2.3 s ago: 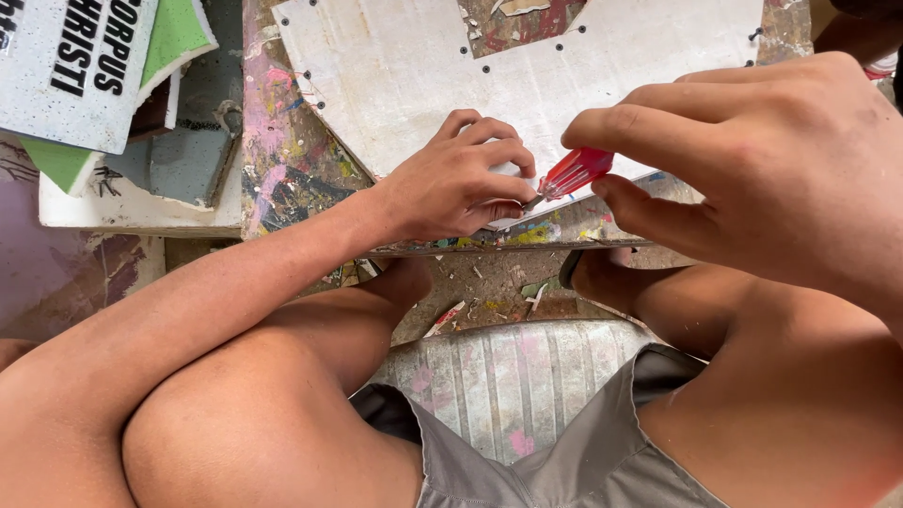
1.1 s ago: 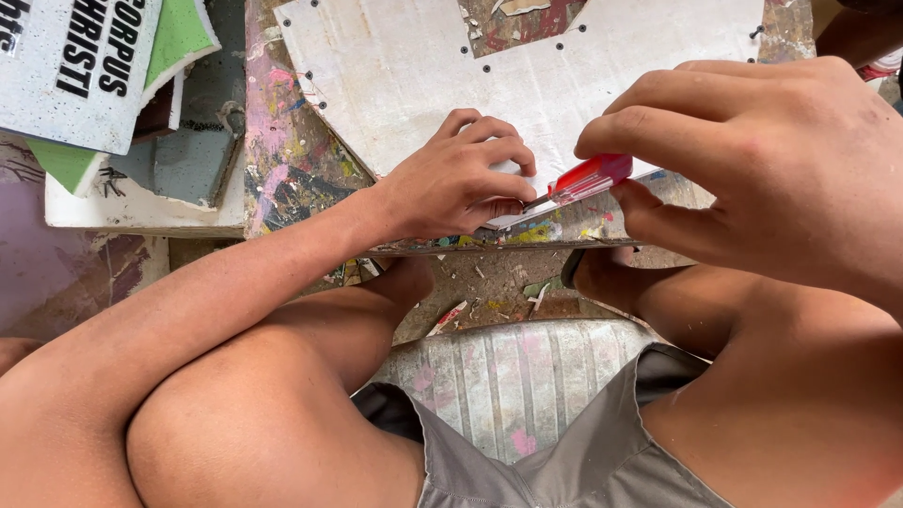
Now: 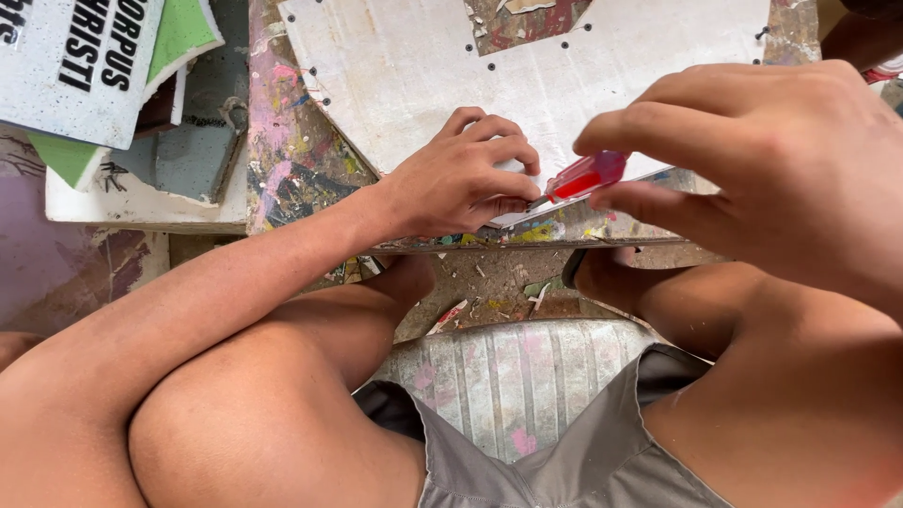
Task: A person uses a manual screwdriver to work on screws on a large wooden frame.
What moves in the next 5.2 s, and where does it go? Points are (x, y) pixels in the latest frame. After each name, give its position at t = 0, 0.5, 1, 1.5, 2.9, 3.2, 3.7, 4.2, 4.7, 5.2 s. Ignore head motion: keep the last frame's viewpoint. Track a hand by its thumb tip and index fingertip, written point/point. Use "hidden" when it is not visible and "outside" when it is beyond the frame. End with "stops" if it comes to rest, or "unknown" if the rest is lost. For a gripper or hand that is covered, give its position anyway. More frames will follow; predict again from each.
red-handled screwdriver: (578, 178) (578, 165) (580, 156) (579, 152) (568, 170) (574, 166) (563, 167) (564, 165) (578, 158) (568, 154)
right hand: (594, 184)/(591, 150) (605, 152)/(592, 131) (574, 143)/(638, 128) (563, 144)/(613, 120) (595, 141)/(601, 138) (556, 155)/(636, 162) (586, 167)/(588, 133) (587, 151)/(598, 139) (574, 153)/(631, 169) (605, 154)/(599, 139)

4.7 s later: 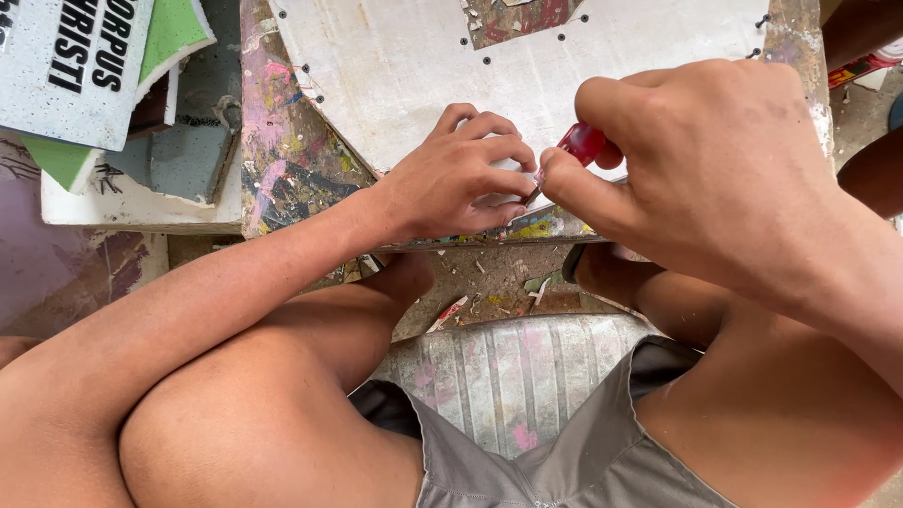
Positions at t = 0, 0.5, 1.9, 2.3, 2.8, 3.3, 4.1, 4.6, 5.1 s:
right hand: (568, 146)/(627, 161) (600, 146)/(594, 131) (537, 146)/(617, 152) (590, 162)/(586, 132) (544, 156)/(635, 171) (584, 152)/(583, 137) (543, 153)/(643, 156) (588, 135)/(610, 143) (536, 153)/(637, 172)

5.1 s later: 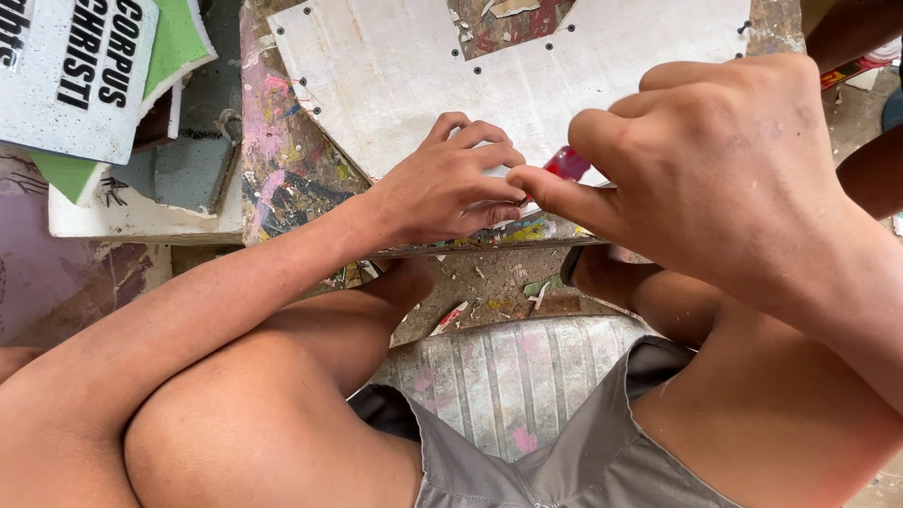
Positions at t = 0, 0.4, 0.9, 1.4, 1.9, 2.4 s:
red-handled screwdriver: (562, 167) (547, 168) (560, 155) (557, 151) (560, 149) (569, 141)
left hand: (524, 212)/(517, 200) (522, 213)/(510, 201) (523, 207)/(517, 196) (524, 202)/(517, 191) (517, 199)/(517, 197) (561, 188)/(543, 163)
right hand: (523, 159)/(620, 175) (579, 170)/(551, 143) (542, 151)/(617, 157) (570, 149)/(574, 126) (542, 136)/(623, 132) (540, 127)/(620, 155)

